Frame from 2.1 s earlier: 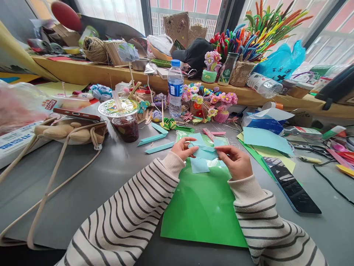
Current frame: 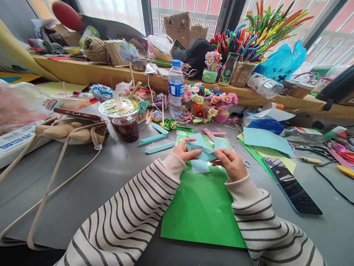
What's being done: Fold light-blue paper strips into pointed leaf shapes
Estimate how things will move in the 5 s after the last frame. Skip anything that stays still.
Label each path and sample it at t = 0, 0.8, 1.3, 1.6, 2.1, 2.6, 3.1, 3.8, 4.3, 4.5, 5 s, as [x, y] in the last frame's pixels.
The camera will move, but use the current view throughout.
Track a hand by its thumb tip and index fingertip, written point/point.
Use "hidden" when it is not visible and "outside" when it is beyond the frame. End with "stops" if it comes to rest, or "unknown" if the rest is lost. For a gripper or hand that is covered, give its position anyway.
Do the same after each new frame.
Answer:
light-blue paper folded into a leaf shape: [202, 151] [202, 153] [203, 154] [203, 154] [202, 153] [202, 153] [202, 156] stops
right hand: [216, 151]/[213, 152] [214, 152]/[213, 156] [213, 153]/[213, 158] [213, 153]/[213, 157] [216, 150]/[214, 157] [214, 152]/[214, 158] [213, 154]/[212, 158] [208, 158]/[208, 161] [207, 159]/[207, 162] [208, 159]/[207, 161] [210, 157]/[208, 160]

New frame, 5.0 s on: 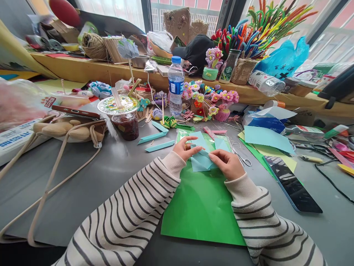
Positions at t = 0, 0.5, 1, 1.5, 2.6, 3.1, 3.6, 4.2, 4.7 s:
light-blue paper folded into a leaf shape: [203, 157] [202, 156] [202, 156] [203, 155] [212, 148] [208, 152] [207, 153] stops
left hand: [203, 147]/[198, 139] [202, 146]/[195, 138] [200, 144]/[193, 139] [200, 143]/[192, 138] [208, 155]/[203, 150] [210, 154]/[207, 154] [209, 155]/[206, 155] [208, 150]/[207, 151] [204, 146]/[207, 151]
right hand: [210, 155]/[208, 158] [211, 153]/[211, 159] [210, 155]/[211, 160] [211, 152]/[213, 159] [212, 153]/[214, 156] [215, 151]/[216, 153] [214, 152]/[213, 151] [214, 152]/[210, 148] [213, 154]/[209, 150]

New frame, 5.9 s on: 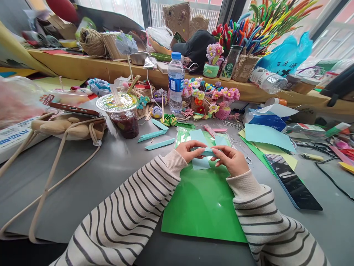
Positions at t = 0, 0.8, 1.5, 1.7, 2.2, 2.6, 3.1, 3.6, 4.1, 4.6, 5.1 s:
left hand: [208, 150]/[207, 147] [206, 149]/[205, 148] [207, 146]/[204, 149] [205, 147]/[203, 149] [207, 149]/[204, 149] [208, 150]/[205, 149] [209, 153]/[206, 153] [208, 153]/[203, 152] [209, 155]/[205, 155] [206, 152]/[203, 153] [204, 148]/[200, 151]

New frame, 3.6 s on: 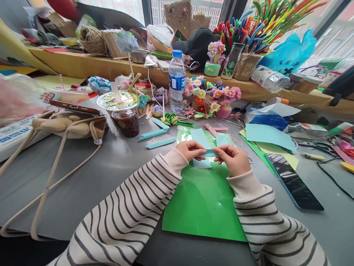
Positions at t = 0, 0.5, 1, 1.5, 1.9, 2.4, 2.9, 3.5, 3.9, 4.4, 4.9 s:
light-blue paper folded into a leaf shape: [209, 153] [207, 156] [207, 154] [206, 151] [206, 151] [207, 155] [209, 151] [208, 149] [209, 144] [200, 148] [201, 148]
left hand: [209, 152]/[204, 152] [210, 154]/[206, 154] [206, 151]/[204, 153] [204, 147]/[201, 150] [203, 144]/[203, 149] [208, 153]/[205, 155] [206, 147]/[203, 149] [203, 144]/[199, 146] [200, 136]/[199, 144] [205, 146]/[200, 151] [203, 144]/[198, 152]
right hand: [214, 150]/[215, 151] [212, 152]/[211, 154] [213, 151]/[213, 153] [215, 149]/[214, 152] [215, 149]/[214, 152] [212, 152]/[208, 153] [218, 149]/[217, 151] [219, 148]/[219, 152] [219, 146]/[218, 148] [206, 155]/[208, 161] [210, 150]/[212, 158]

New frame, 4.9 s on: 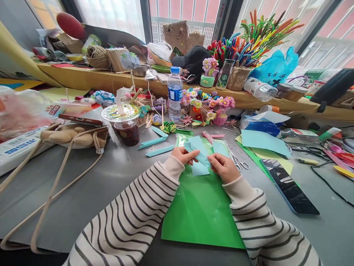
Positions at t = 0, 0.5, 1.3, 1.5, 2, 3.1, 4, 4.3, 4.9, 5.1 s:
left hand: [201, 151]/[196, 159] [205, 154]/[201, 158] [202, 150]/[197, 150] [202, 150]/[197, 150] [201, 148]/[198, 154] stops
right hand: [208, 157]/[210, 165] [206, 159]/[206, 159] [207, 159]/[203, 155] [210, 155]/[203, 158] [207, 158]/[206, 159] [207, 159]/[206, 161] [210, 156]/[209, 154] [210, 158]/[207, 155] [208, 158]/[208, 158] [208, 158]/[208, 160]

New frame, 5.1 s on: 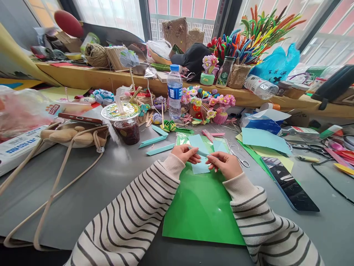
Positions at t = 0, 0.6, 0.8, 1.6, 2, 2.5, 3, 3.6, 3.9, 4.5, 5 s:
light-blue paper folded into a leaf shape: [202, 153] [203, 153] [203, 152] [204, 154] [205, 153] [205, 151] [170, 136] [168, 140] stops
flat light-blue paper rectangle: [197, 141] [197, 141] [197, 141] [197, 141] [197, 141] [197, 141] [197, 141] [197, 141] [197, 141] [202, 146] [209, 140]
left hand: [201, 148]/[198, 152] [205, 152]/[200, 152] [204, 150]/[199, 153] [202, 150]/[200, 151] [200, 149]/[198, 149] [198, 150]/[197, 148] [174, 134]/[174, 133] [164, 133]/[160, 127] [167, 129]/[166, 126] [203, 159]/[205, 151] [192, 136]/[192, 134]
right hand: [208, 157]/[208, 158] [213, 154]/[208, 153] [211, 154]/[208, 153] [211, 158]/[211, 156] [213, 157]/[213, 154] [214, 154]/[215, 156] [216, 151]/[217, 154] [214, 153]/[214, 155] [214, 153]/[214, 155] [228, 147]/[227, 149] [222, 150]/[220, 146]

